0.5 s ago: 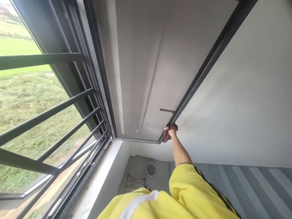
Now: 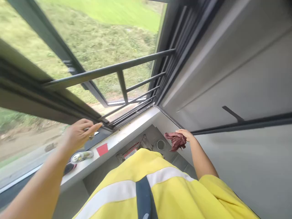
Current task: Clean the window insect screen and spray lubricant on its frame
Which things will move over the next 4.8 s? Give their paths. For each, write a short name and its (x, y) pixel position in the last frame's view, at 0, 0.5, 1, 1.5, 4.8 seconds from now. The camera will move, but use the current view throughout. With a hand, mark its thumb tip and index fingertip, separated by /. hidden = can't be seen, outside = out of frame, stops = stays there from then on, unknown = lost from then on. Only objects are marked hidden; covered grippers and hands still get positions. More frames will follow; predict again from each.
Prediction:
maroon cloth: (177, 141) (124, 110) (49, 106) (100, 75) (100, 75)
black-framed insect screen: (228, 85) (228, 85) (228, 85) (228, 85) (265, 98)
right hand: (176, 134)/(177, 133) (139, 104)/(130, 83) (74, 83)/(75, 67) (83, 153)/(77, 155) outside/(275, 147)

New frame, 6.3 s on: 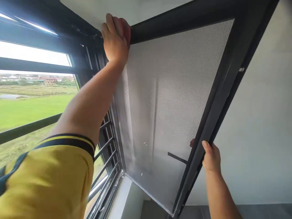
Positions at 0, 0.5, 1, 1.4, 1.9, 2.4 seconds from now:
pink oval scrub brush: (125, 32) (129, 112) (147, 163) (157, 56) (153, 82) (165, 169)
black-framed insect screen: (167, 116) (161, 114) (160, 121) (160, 116) (159, 116) (155, 115)
left hand: (122, 45)/(109, 30) (131, 104)/(128, 102) (147, 151)/(147, 149) (154, 67)/(146, 51) (152, 89)/(145, 81) (165, 157)/(166, 153)

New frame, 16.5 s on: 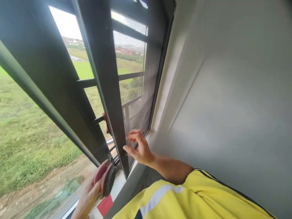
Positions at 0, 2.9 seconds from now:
pink oval scrub brush: (105, 179) (165, 33)
right hand: (122, 149)/(126, 142) (168, 25)/(172, 26)

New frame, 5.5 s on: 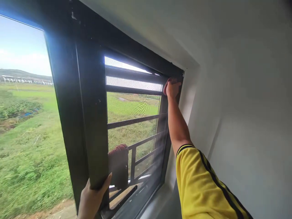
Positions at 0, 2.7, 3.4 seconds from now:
pink oval scrub brush: (168, 88) (124, 153) (157, 146)
left hand: (110, 176)/(101, 178) (84, 174)/(92, 173) unknown
right hand: (168, 80)/(171, 79) (124, 161)/(129, 150) (156, 145)/(159, 142)

